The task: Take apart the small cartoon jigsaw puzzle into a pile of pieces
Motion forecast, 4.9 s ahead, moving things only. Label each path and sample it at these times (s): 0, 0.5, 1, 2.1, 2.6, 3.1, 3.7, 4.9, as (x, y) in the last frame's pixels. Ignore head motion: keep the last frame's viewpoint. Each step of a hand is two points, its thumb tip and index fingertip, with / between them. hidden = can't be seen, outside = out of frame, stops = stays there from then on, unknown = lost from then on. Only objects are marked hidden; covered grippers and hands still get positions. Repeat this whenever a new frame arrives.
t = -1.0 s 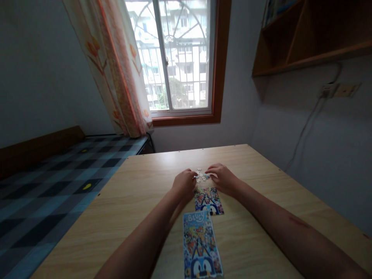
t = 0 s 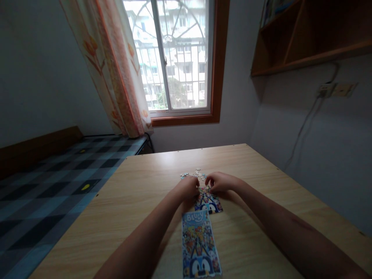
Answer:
left hand: (196, 193)/(199, 189) (196, 189)/(199, 185) (193, 183)/(197, 181) (197, 175)/(199, 173) (191, 175)/(194, 175) (197, 182)/(202, 177) (200, 182)/(202, 181) (202, 185)/(203, 184)
right hand: (211, 193)/(206, 187) (211, 191)/(206, 186) (210, 184)/(204, 181) (200, 177)/(201, 180) (205, 175)/(201, 174) (204, 182)/(207, 181) (208, 179)/(205, 180) (213, 181)/(209, 181)

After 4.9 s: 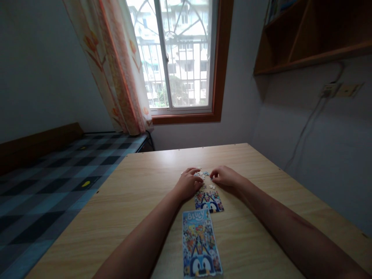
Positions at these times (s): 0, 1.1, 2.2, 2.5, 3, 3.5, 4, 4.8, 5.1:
pile of loose puzzle pieces: (202, 178) (200, 177) (195, 173) (197, 174) (190, 175) stops
left hand: (202, 183)/(204, 183) (199, 182)/(195, 170) (200, 176)/(201, 173) (197, 173)/(198, 175) (199, 188)/(199, 189) (199, 195)/(198, 193) (199, 194)/(198, 192) (195, 193)/(197, 192) (193, 186)/(194, 187)
right hand: (214, 180)/(210, 179) (208, 183)/(204, 172) (212, 171)/(206, 167) (212, 171)/(207, 169) (213, 171)/(208, 170) (205, 182)/(202, 182) (200, 193)/(201, 193) (201, 191)/(200, 192) (202, 190)/(201, 191)

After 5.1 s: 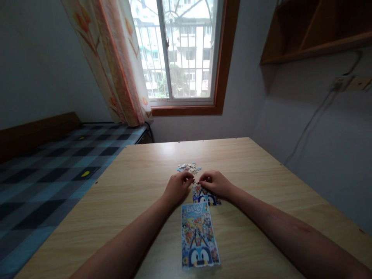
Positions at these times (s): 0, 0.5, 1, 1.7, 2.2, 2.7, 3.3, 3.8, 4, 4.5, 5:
left hand: (192, 179)/(193, 180) (185, 174)/(188, 174) (186, 173)/(189, 173) (199, 188)/(197, 188) (198, 188)/(196, 187) (196, 186)/(196, 187) (195, 184)/(194, 185) (196, 183)/(194, 185) (196, 182)/(194, 184) (196, 182)/(193, 184) (195, 178)/(192, 180)
right hand: (201, 183)/(200, 184) (202, 177)/(200, 177) (207, 171)/(202, 167) (214, 190)/(215, 190) (213, 188)/(210, 187) (210, 187)/(210, 187) (210, 183)/(209, 184) (209, 182)/(208, 183) (208, 181)/(208, 183) (210, 177)/(210, 178) (212, 172)/(210, 171)

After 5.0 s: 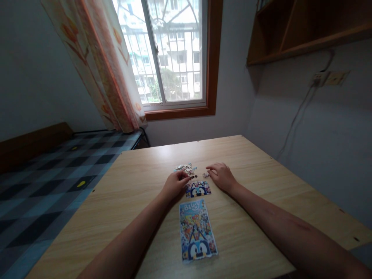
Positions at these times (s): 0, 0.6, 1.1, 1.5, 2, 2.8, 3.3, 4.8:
left hand: (191, 178)/(188, 180) (195, 179)/(192, 182) (179, 171)/(180, 170) (176, 168)/(178, 165) (197, 182)/(198, 176) (180, 171)/(181, 167) (178, 170)/(182, 165) (194, 177)/(196, 173)
right hand: (208, 171)/(206, 171) (198, 179)/(197, 179) (204, 170)/(203, 171) (205, 171)/(201, 171) (200, 178)/(196, 169) (211, 168)/(207, 163) (208, 174)/(207, 171) (201, 173)/(202, 174)

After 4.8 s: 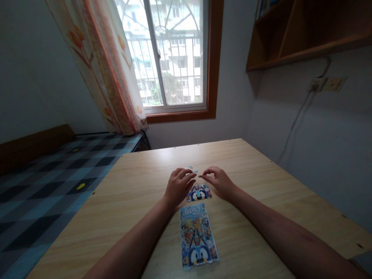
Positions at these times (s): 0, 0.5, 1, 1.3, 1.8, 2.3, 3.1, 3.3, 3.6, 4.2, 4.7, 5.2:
left hand: (195, 180)/(197, 176) (197, 182)/(198, 180) (181, 171)/(182, 171) (176, 170)/(179, 167) (179, 172)/(181, 168) (197, 183)/(198, 179) (181, 172)/(182, 172) (179, 173)/(182, 170) (190, 180)/(191, 179) (198, 190)/(197, 190) (196, 185)/(196, 189) (193, 185)/(196, 186)
right hand: (202, 176)/(203, 178) (199, 180)/(199, 182) (211, 173)/(207, 171) (210, 178)/(208, 175) (211, 179)/(210, 180) (201, 182)/(201, 181) (207, 175)/(203, 174) (208, 177)/(204, 175) (204, 187)/(202, 181) (204, 188)/(204, 187) (204, 186)/(202, 184) (203, 182)/(200, 183)

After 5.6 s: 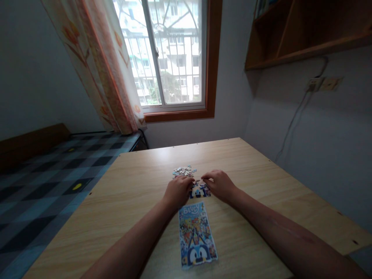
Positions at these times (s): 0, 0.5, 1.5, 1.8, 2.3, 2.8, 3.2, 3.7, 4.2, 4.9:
left hand: (191, 184)/(195, 183) (194, 184)/(195, 183) (194, 183)/(195, 184) (193, 182)/(193, 184) (180, 173)/(181, 174) (193, 180)/(193, 177) (194, 180)/(194, 180) (180, 171)/(181, 172) (188, 179)/(188, 181) (187, 189)/(188, 193)
right hand: (204, 179)/(200, 180) (204, 180)/(201, 178) (199, 183)/(197, 182) (201, 181)/(198, 180) (203, 178)/(200, 176) (201, 178)/(197, 174) (198, 180)/(196, 177) (201, 177)/(197, 175) (206, 182)/(202, 178) (206, 192)/(205, 191)

